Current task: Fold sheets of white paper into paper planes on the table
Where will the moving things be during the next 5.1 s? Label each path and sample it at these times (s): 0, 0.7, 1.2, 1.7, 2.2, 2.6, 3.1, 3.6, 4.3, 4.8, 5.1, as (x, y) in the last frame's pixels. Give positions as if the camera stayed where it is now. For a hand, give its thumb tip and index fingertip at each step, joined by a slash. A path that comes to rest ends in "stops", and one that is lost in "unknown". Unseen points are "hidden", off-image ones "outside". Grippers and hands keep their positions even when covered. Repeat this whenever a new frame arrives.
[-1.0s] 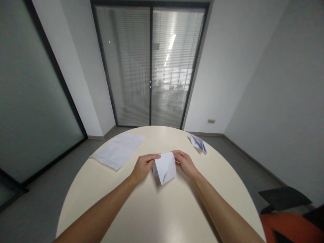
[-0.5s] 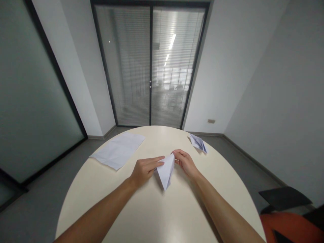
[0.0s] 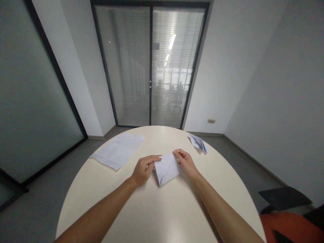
white paper folded into a boat shape: (167, 169) (165, 163) (163, 157) (165, 156) (165, 162) (164, 163) stops
left hand: (154, 162)/(162, 161) (156, 155)/(158, 154) (153, 153)/(153, 152) (164, 174)/(169, 168) (162, 168)/(165, 169) (164, 176)/(167, 176) (164, 182)/(169, 182) (163, 181)/(170, 179) (160, 174)/(163, 168) (159, 171)/(163, 169) (159, 169)/(161, 170)
right hand: (173, 152)/(173, 156) (172, 152)/(170, 151) (169, 158)/(169, 156) (170, 157)/(170, 153) (173, 160)/(171, 154) (167, 169)/(163, 160) (167, 169)/(166, 158) (168, 168)/(166, 158) (169, 172)/(165, 166) (169, 167)/(166, 168) (170, 166)/(168, 168)

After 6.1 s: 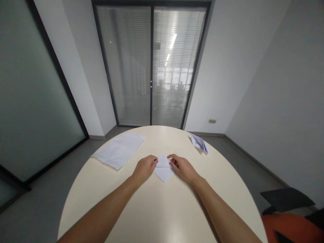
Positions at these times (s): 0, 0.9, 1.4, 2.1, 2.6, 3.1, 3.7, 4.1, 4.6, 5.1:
white paper folded into a boat shape: (164, 168) (164, 170) (167, 176) (168, 177) (167, 170) (166, 160) (166, 166) (166, 173) (167, 172) (168, 170)
left hand: (157, 160)/(158, 161) (157, 168)/(164, 167) (163, 173)/(161, 172) (162, 173)/(165, 167) (160, 162)/(161, 162) (153, 160)/(158, 159) (158, 167)/(163, 164) (161, 170)/(166, 170) (161, 179)/(166, 172) (163, 176)/(164, 173)
right hand: (171, 163)/(167, 158) (170, 163)/(166, 161) (173, 163)/(172, 163) (171, 162)/(170, 158) (170, 163)/(168, 156) (175, 162)/(169, 159) (177, 172)/(165, 171) (171, 170)/(163, 164) (170, 168)/(164, 162) (174, 167)/(169, 166)

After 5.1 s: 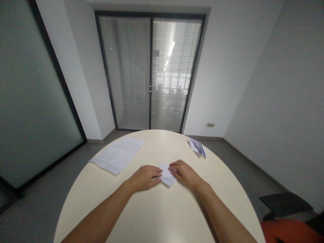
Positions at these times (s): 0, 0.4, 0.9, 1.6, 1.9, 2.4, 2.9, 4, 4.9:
white paper folded into a boat shape: (167, 175) (165, 170) (165, 169) (164, 168) (162, 169) stops
left hand: (161, 181)/(163, 178) (158, 173)/(161, 175) (157, 171)/(160, 169) (155, 170)/(160, 165) (154, 171)/(161, 172) (158, 172)/(161, 169) (159, 177)/(164, 168) (161, 177)/(163, 170) (158, 173)/(160, 169)
right hand: (172, 172)/(167, 171) (178, 172)/(170, 172) (174, 172)/(172, 174) (174, 170)/(168, 162) (168, 173)/(161, 167) (167, 174)/(160, 169) (167, 178)/(161, 173) (173, 175)/(169, 175) (173, 170)/(170, 171)

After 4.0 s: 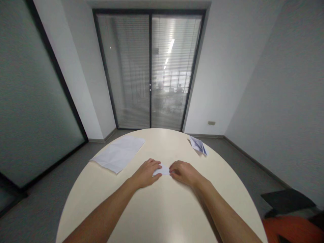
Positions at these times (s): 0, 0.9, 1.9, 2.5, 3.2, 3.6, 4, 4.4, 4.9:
left hand: (161, 175)/(163, 168) (158, 172)/(160, 167) (156, 164)/(158, 160) (154, 165)/(156, 162) (157, 169)/(160, 167) (157, 171)/(161, 171) (159, 173)/(161, 173) (159, 173)/(162, 166) (158, 165)/(160, 159)
right hand: (173, 173)/(169, 173) (173, 168)/(170, 169) (169, 165)/(167, 163) (166, 170)/(161, 167) (164, 175)/(161, 176) (164, 178)/(161, 169) (163, 177)/(161, 164) (164, 177)/(160, 163) (165, 171)/(163, 156)

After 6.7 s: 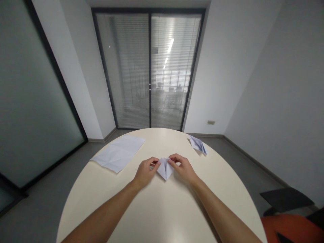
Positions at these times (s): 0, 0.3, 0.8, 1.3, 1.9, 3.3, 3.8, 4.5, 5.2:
white paper folded into a boat shape: (165, 169) (164, 164) (162, 160) (162, 156) (164, 159) (167, 157) (183, 143) (188, 140) (191, 145)
left hand: (160, 163)/(161, 163) (156, 159)/(157, 159) (152, 156)/(151, 157) (148, 153)/(147, 155) (151, 155)/(151, 155) (155, 166)/(156, 155) (153, 167)/(154, 158) (153, 166)/(155, 159) (141, 161)/(137, 153)
right hand: (168, 160)/(167, 160) (171, 157)/(171, 157) (175, 155)/(175, 151) (177, 154)/(177, 149) (173, 164)/(171, 152) (179, 162)/(173, 158) (190, 151)/(183, 145) (186, 148)/(186, 145) (173, 163)/(171, 158)

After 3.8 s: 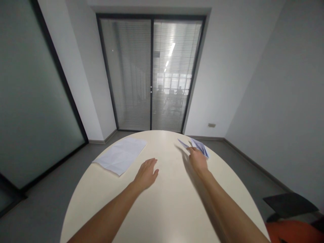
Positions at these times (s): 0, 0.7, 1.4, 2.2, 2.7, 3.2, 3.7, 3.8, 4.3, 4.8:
white paper folded into a boat shape: (186, 146) (191, 143) (194, 148) stops
creased flat sheet of white paper: (120, 155) (120, 155) (121, 156) (150, 157) (165, 145) (165, 166) (173, 190) (175, 192) (173, 194) (173, 200)
left hand: (157, 169)/(158, 161) (157, 169)/(158, 162) (145, 163)/(140, 155) (157, 167)/(157, 170) (142, 153)/(144, 156) (145, 157)/(143, 151) (166, 186)/(167, 172) (167, 188)/(169, 174) (165, 192)/(171, 175) (165, 179)/(165, 165)
right hand: (193, 155)/(186, 149) (189, 152)/(188, 148) (177, 166)/(174, 161) (176, 165)/(178, 152) (178, 156)/(180, 147) (177, 160)/(177, 160) (174, 165)/(173, 159) (169, 172)/(166, 164) (177, 170)/(175, 162) (169, 176)/(166, 164)

